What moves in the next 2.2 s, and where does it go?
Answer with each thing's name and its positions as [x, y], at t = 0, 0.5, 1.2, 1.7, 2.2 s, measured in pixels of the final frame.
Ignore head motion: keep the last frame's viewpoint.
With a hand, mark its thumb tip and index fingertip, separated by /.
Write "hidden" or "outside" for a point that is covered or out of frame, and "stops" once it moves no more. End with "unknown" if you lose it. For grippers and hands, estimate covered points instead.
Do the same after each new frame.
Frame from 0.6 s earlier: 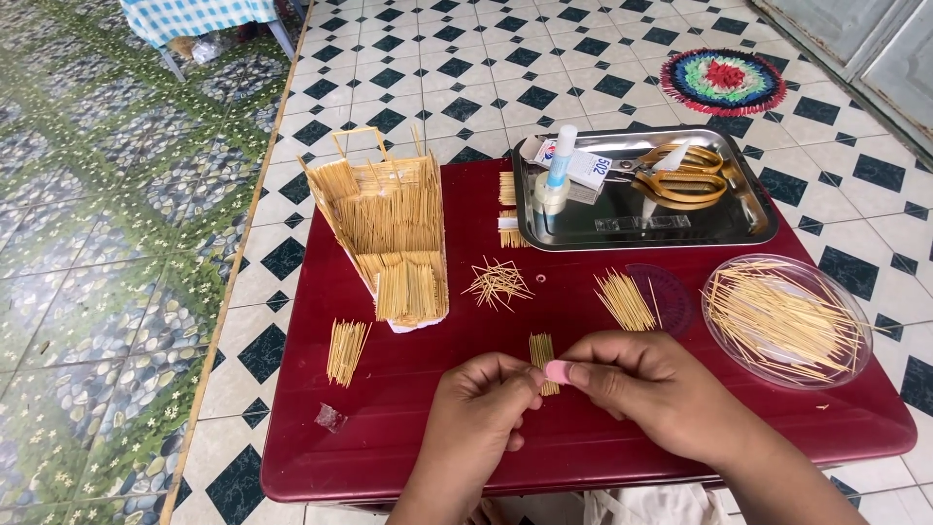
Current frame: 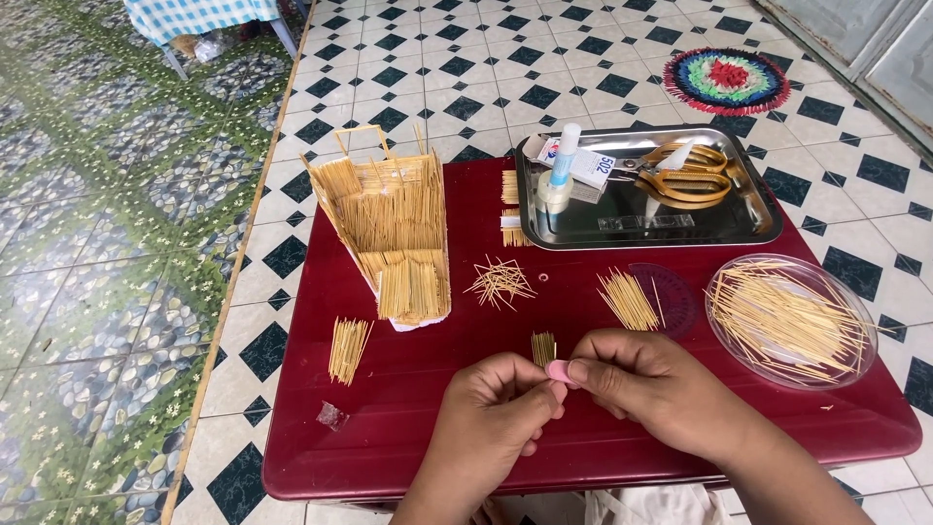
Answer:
small pink piece: [558, 372] [562, 340] [558, 340] [607, 358] [597, 374]
left hand: [561, 387]/[557, 399] [558, 386]/[561, 396] [547, 385]/[564, 399] [547, 376]/[565, 383] [551, 376]/[570, 381]
right hand: [568, 368]/[575, 400] [568, 344]/[574, 374] [562, 344]/[564, 375] [557, 405]/[554, 324] [548, 418]/[540, 341]

